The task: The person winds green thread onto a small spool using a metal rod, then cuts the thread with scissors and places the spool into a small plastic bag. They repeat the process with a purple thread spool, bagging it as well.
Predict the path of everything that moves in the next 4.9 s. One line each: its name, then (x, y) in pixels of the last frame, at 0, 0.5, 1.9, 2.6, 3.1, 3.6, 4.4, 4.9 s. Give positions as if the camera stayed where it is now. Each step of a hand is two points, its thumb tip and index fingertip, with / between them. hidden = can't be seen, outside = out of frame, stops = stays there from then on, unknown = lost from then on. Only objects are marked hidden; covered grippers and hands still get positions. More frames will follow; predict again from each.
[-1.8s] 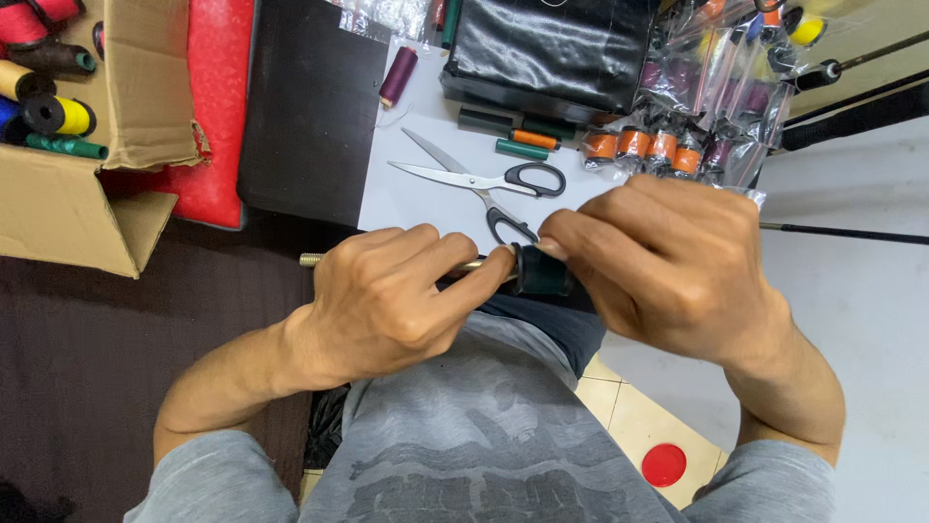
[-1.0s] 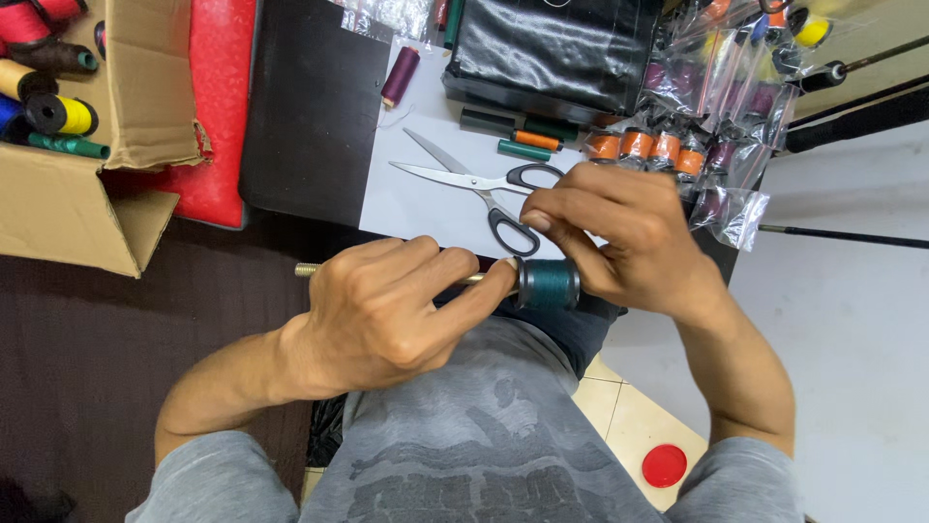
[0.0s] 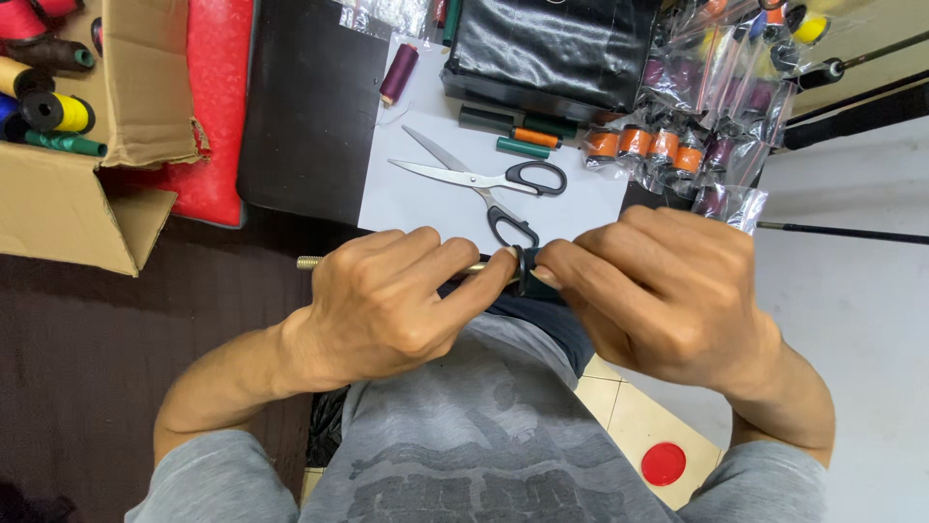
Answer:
small black spool of green thread: (531, 272) (542, 282) (536, 240) (547, 290) (551, 285) (526, 223) (540, 280) (531, 260)
threaded metal rod: (424, 266) (423, 273) (412, 243) (426, 279) (427, 275) (408, 227) (421, 270) (403, 257)
left hand: (460, 256)/(501, 257) (464, 264)/(503, 263) (454, 232)/(489, 228) (493, 279)/(510, 275) (489, 268)/(507, 268) (457, 210)/(482, 210) (476, 259)/(500, 263) (448, 241)/(484, 247)
right hand: (552, 247)/(558, 258) (553, 226)/(547, 236) (512, 309)/(523, 299) (562, 233)/(558, 247) (549, 196)/(540, 212) (495, 285)/(499, 272) (555, 226)/(554, 237) (523, 259)/(499, 239)

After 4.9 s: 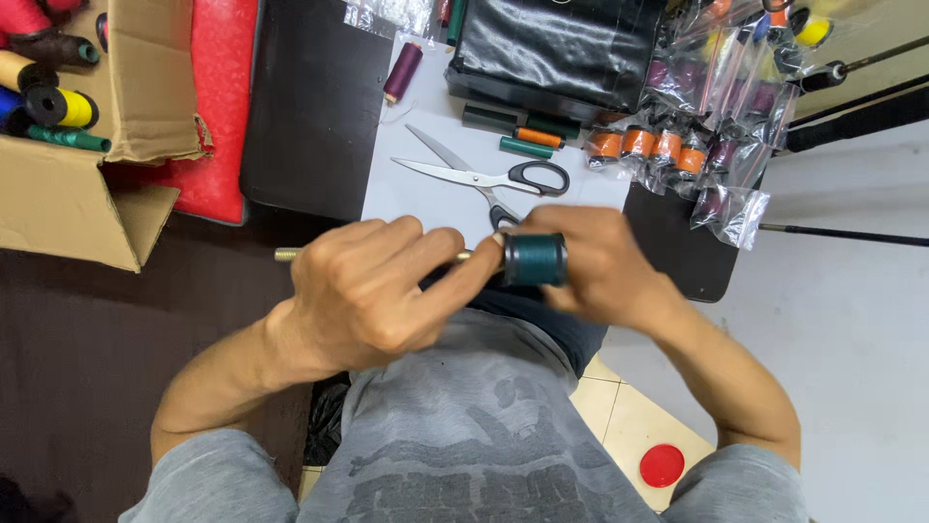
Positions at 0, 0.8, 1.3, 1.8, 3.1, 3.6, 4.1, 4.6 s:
small black spool of green thread: (536, 260) (542, 290) (533, 272) (536, 271) (537, 272) (545, 286) (526, 246) (541, 286)
threaded metal rod: (408, 256) (419, 279) (405, 266) (415, 266) (415, 267) (419, 277) (403, 246) (419, 277)
left hand: (453, 240)/(488, 246) (485, 274)/(506, 274) (461, 267)/(490, 257) (471, 259)/(495, 257) (476, 257)/(496, 257) (482, 271)/(503, 268) (452, 241)/(485, 231) (492, 269)/(503, 272)
right hand: (527, 259)/(503, 239) (554, 235)/(551, 245) (529, 263)/(504, 243) (544, 285)/(561, 289) (549, 274)/(563, 278) (546, 204)/(545, 218) (504, 317)/(515, 310) (553, 229)/(545, 242)

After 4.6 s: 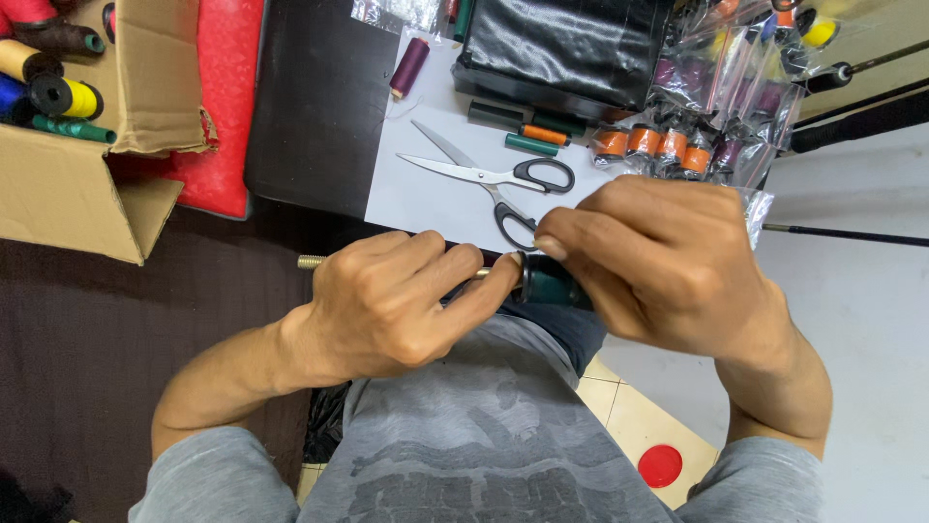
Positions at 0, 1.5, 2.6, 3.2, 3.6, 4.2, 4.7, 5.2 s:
small black spool of green thread: (547, 280) (548, 265) (546, 287) (532, 247) (543, 272) (550, 289) (536, 246) (538, 280)
threaded metal rod: (425, 270) (420, 257) (421, 277) (406, 245) (424, 268) (425, 279) (411, 245) (421, 274)
left hand: (499, 263)/(509, 266) (473, 256)/(505, 250) (489, 265)/(503, 269) (452, 238)/(488, 235) (489, 256)/(505, 261) (494, 270)/(508, 270) (467, 243)/(495, 236) (486, 265)/(507, 266)
right hand: (561, 222)/(553, 236) (517, 252)/(507, 242) (552, 212)/(550, 219) (501, 298)/(530, 308) (553, 276)/(566, 284) (570, 191)/(557, 211) (504, 292)/(501, 294) (556, 274)/(562, 284)

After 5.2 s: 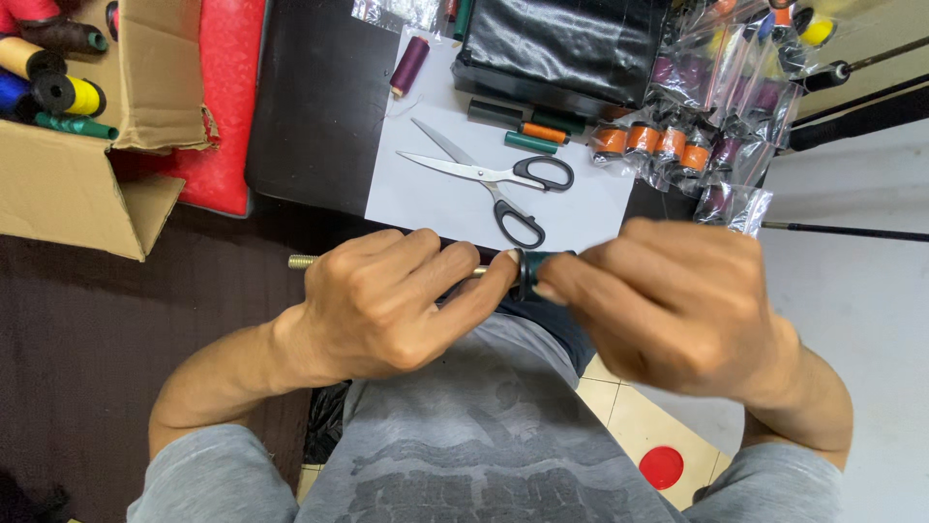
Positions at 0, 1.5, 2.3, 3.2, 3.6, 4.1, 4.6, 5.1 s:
small black spool of green thread: (537, 273) (532, 279) (545, 283) (537, 291) (548, 286) (546, 283) (551, 286) (530, 247)
threaded metal rod: (421, 267) (416, 272) (415, 274) (419, 275) (419, 277) (422, 272) (424, 275) (402, 243)
left hand: (486, 258)/(506, 259) (482, 264)/(503, 264) (484, 274)/(503, 263) (497, 271)/(504, 266) (499, 274)/(507, 265) (497, 273)/(505, 265) (494, 277)/(509, 265) (473, 246)/(489, 236)
right hand: (555, 265)/(561, 276) (557, 270)/(560, 276) (520, 219)/(513, 219) (556, 247)/(546, 260) (555, 204)/(543, 220) (552, 175)/(558, 198) (556, 171)/(556, 200) (512, 278)/(494, 280)

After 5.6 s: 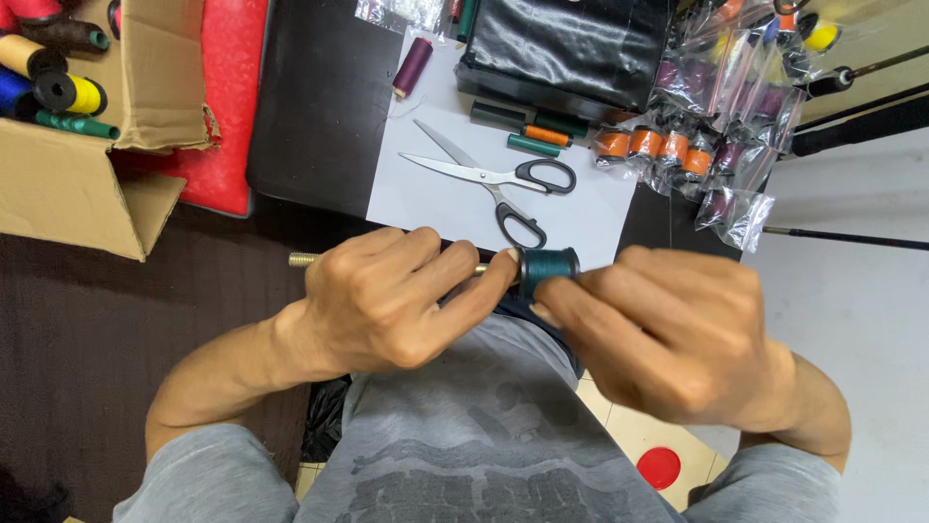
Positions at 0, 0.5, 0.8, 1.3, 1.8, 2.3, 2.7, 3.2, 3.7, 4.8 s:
small black spool of green thread: (547, 270) (552, 291) (553, 296) (530, 254) (538, 289) (545, 304) (534, 261) (543, 313) (527, 274) (540, 301)
threaded metal rod: (421, 266) (425, 278) (427, 282) (400, 251) (420, 278) (412, 290) (406, 256) (415, 296) (395, 270) (407, 290)
left hand: (498, 257)/(507, 256) (507, 275)/(507, 269) (501, 282)/(506, 273) (457, 250)/(484, 240) (498, 276)/(502, 270) (494, 301)/(500, 283) (476, 254)/(491, 246) (497, 303)/(496, 293) (472, 270)/(482, 257) (487, 294)/(493, 279)
right hand: (544, 296)/(563, 292) (568, 206)/(558, 224) (565, 190)/(558, 208) (513, 286)/(497, 293) (568, 277)/(573, 281) (533, 233)/(520, 237) (525, 325)/(534, 319) (567, 245)/(560, 251) (520, 353)/(534, 348) (561, 243)/(555, 249)

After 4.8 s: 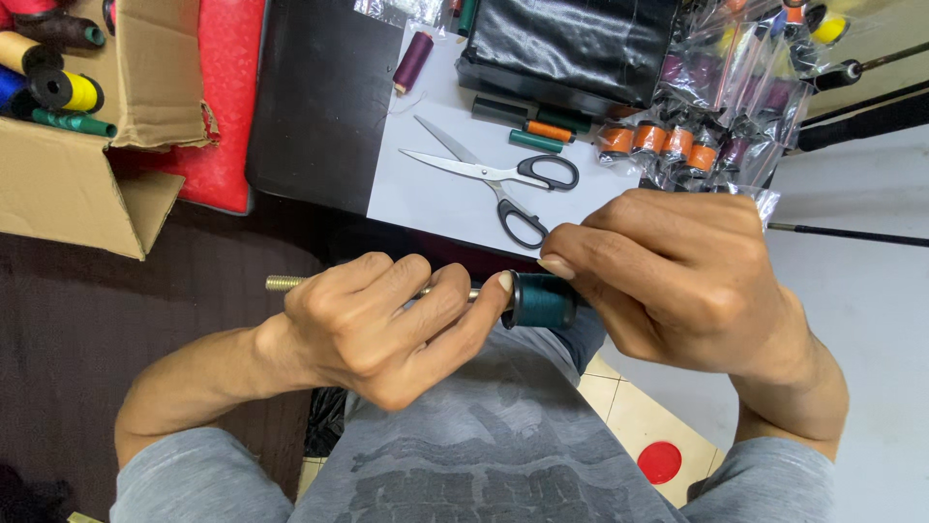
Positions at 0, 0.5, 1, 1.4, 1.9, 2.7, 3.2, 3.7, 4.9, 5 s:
small black spool of green thread: (541, 301) (545, 310) (528, 274) (532, 302) (543, 316) (536, 293) (540, 315) (538, 285) (505, 215) (501, 212)
threaded metal rod: (406, 291) (409, 298) (391, 269) (405, 292) (406, 302) (405, 286) (402, 303) (407, 272) (529, 201) (525, 198)
left hand: (488, 295)/(493, 278) (488, 314)/(498, 287) (466, 272)/(480, 253) (481, 308)/(495, 278) (486, 329)/(501, 294) (492, 296)/(495, 272) (490, 319)/(499, 290) (482, 269)/(489, 265) (474, 217)/(493, 171) (492, 213)/(509, 181)
right hand: (563, 242)/(557, 248) (557, 224)/(548, 237) (511, 337)/(524, 330) (555, 280)/(560, 293) (554, 243)/(550, 253) (555, 319)/(564, 297) (549, 255)/(551, 258) (542, 236)/(512, 251) (498, 227)/(518, 237) (498, 226)/(525, 246)

